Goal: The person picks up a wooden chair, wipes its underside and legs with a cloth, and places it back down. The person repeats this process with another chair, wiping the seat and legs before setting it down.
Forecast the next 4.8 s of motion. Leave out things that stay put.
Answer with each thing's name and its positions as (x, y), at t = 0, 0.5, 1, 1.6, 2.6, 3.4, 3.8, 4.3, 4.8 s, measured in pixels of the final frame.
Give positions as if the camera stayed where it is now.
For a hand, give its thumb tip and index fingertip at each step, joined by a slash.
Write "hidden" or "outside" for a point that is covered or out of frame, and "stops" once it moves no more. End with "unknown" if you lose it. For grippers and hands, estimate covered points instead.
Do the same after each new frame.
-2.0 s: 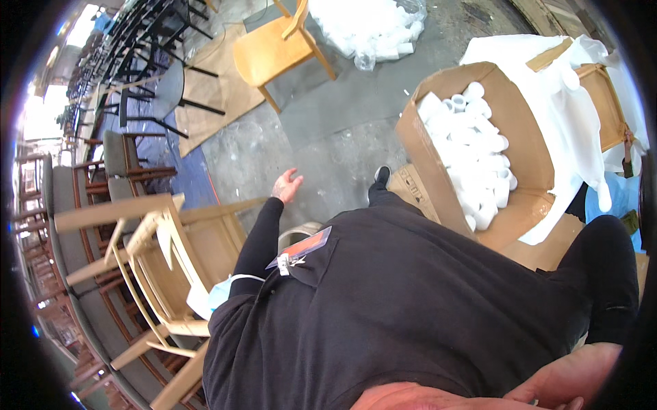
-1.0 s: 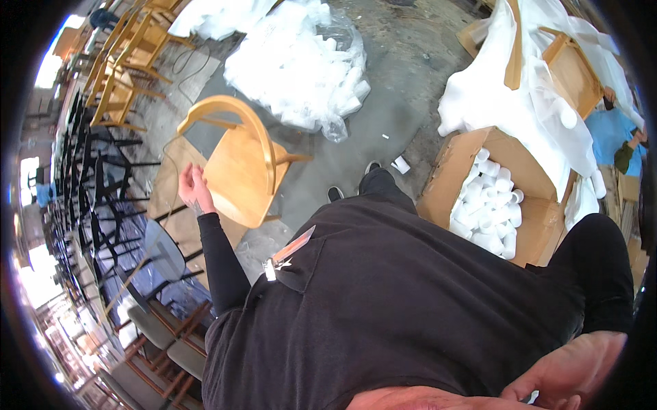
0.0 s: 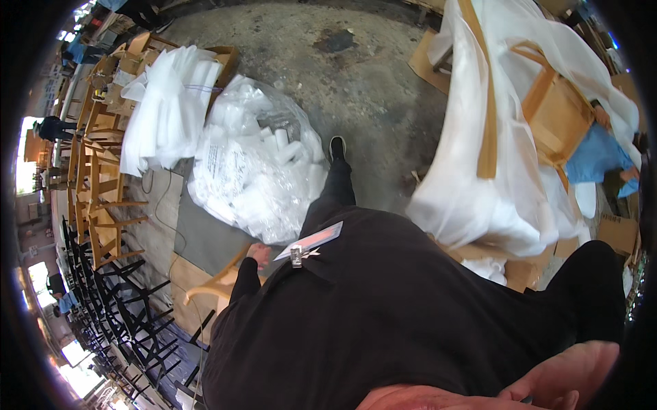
left hand: (275, 243)/(273, 242) (274, 62)/(270, 61) (255, 62)/(246, 69) (210, 10)/(210, 15) outside (139, 9)/(140, 12) (131, 21)/(131, 24) (114, 30)/(115, 32) (106, 34)/(107, 36)

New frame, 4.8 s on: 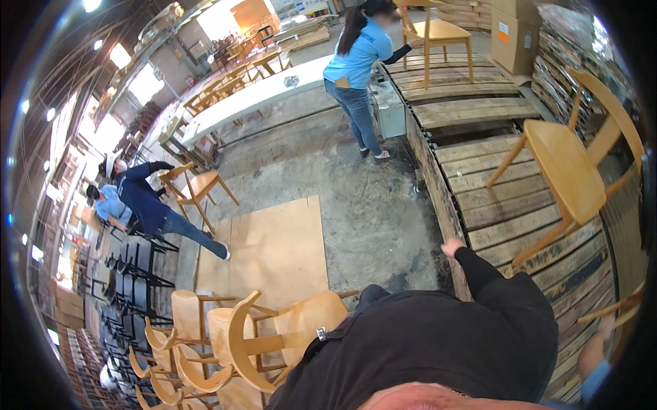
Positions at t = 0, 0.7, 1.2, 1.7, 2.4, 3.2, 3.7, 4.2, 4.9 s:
left hand: (361, 309)/(358, 314) (290, 184)/(291, 193) (298, 185)/(301, 195) (272, 154)/(276, 161) (256, 166)/(259, 170) (246, 194)/(250, 193) (243, 188)/(247, 185) (257, 213)/(261, 213) (255, 296)/(262, 305)
right hand: (442, 250)/(446, 257) (395, 179)/(397, 185) (295, 117)/(298, 117) (339, 110)/(339, 109) (280, 127)/(283, 127) (216, 188)/(218, 188) (208, 283)/(211, 283) (237, 340)/(244, 344) (250, 385)/(263, 378)

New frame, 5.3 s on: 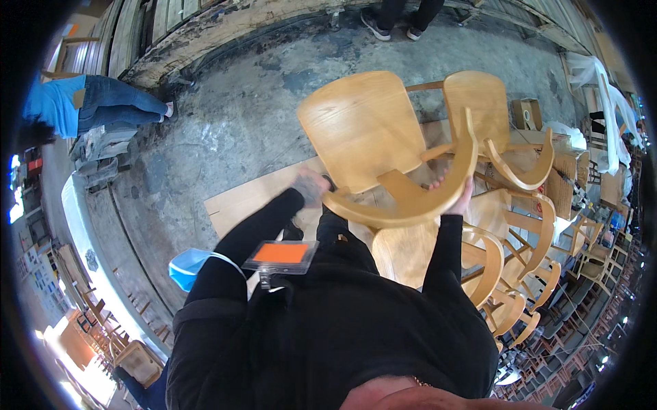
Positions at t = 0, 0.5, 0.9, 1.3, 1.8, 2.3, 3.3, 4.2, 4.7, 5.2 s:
light wooden chair with curved backrest: (378, 149) (328, 134) (317, 128) (252, 105) (165, 224) (140, 301) (77, 294) (65, 303) (68, 291) (62, 294)
left hand: (314, 197)/(315, 192) (247, 185)/(219, 170) (263, 171)/(262, 181) (64, 241)/(69, 255) (92, 347)/(93, 342) (111, 375)/(110, 367) (77, 344)/(77, 342) (58, 328)/(59, 332) (44, 297)/(44, 301) (36, 287)/(38, 289)
right hand: (472, 176)/(448, 168) (420, 65)/(391, 61) outside (557, 12)/outside (144, 163)/(138, 138) (68, 291)/(68, 281) (42, 276)/(42, 273) (43, 282)/(43, 281) (43, 266)/(45, 264) (52, 283)/(45, 279)

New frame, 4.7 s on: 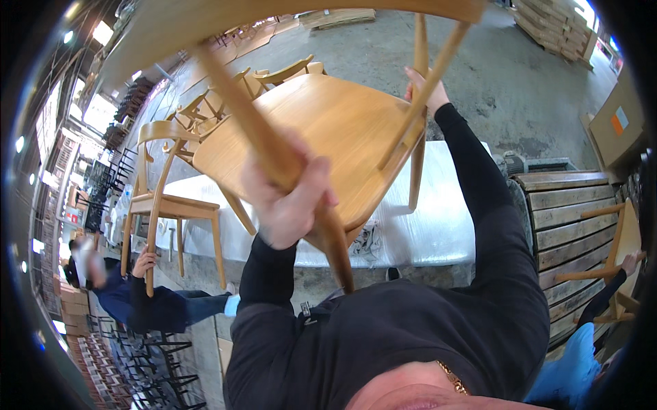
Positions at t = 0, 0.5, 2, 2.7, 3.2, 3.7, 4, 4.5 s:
light wooden chair with curved backrest: (318, 143) (294, 136) (306, 133) (272, 169) (224, 195) (237, 196) (242, 195) (242, 200)
left hand: (319, 163)/(300, 146) (392, 103)/(371, 91) (252, 275)/(257, 255) (181, 258)/(198, 242) (159, 256)/(174, 245) (178, 249)/(190, 241) (177, 248)/(190, 239) (185, 247)/(190, 238)
right hand: (407, 71)/(408, 73) (367, 210)/(392, 157) (458, 83)/(454, 62) (373, 109)/(367, 106) (308, 132)/(306, 129) (305, 146)/(308, 144) (310, 154)/(313, 151) (347, 208)/(331, 203)

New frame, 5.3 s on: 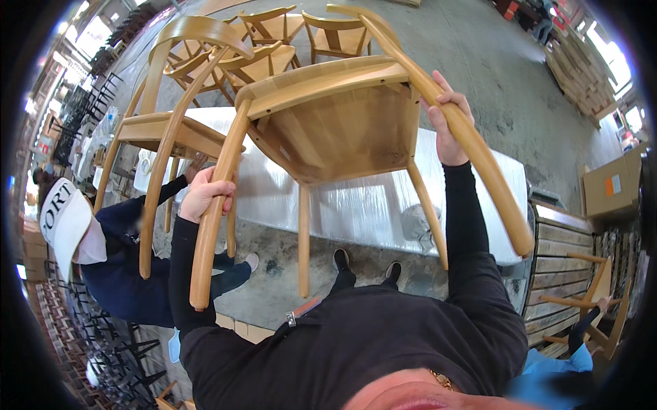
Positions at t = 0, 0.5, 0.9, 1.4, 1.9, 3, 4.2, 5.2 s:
light wooden chair with curved backrest: (334, 118) (298, 109) (429, 117) (519, 184) (534, 217) (509, 255) (490, 236) (520, 244)
left hand: (232, 188)/(234, 177) (245, 203)/(251, 192) (377, 218)/(373, 208) (460, 253)/(457, 247) (465, 279)/(462, 274) (459, 288)/(456, 294) (440, 321)/(435, 323) (440, 331)/(441, 335)
right hand: (431, 111)/(438, 101) (370, 28)/(386, 17) (490, 49)/(502, 45) (544, 149)/(554, 150) (559, 193)/(567, 196) (508, 172)/(512, 164) (491, 143)/(498, 135) (480, 248)/(489, 236)

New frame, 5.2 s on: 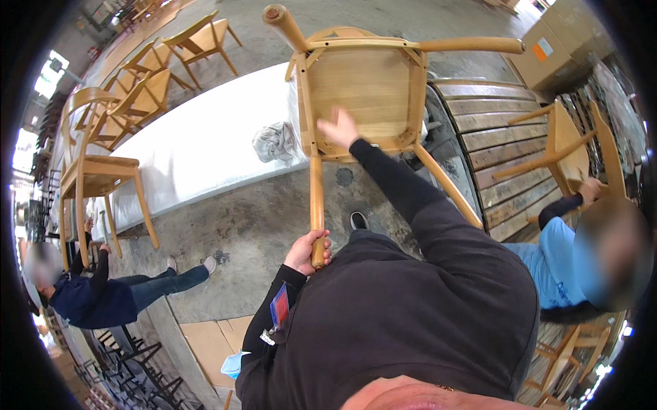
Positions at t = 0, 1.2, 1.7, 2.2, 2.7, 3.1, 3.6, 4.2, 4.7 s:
light wooden chair with curved backrest: (361, 97) (360, 100) (370, 97) (371, 109) (361, 131) (343, 197) (352, 365) outside outside
left hand: (320, 229)/(327, 235) (250, 114)/(247, 125) (327, 30)/(317, 29) (369, 33)/(360, 38) (377, 28)/(363, 30) (383, 45)/(376, 34) (590, 325)/(583, 273) unknown
right hand: (314, 125)/(332, 112) (319, 209)/(324, 212) (322, 225)/(329, 226) (327, 226)/(330, 225) (291, 239)/(295, 236) (261, 281)/(265, 278) (260, 322)/(267, 321) (290, 382)/(295, 381) outside

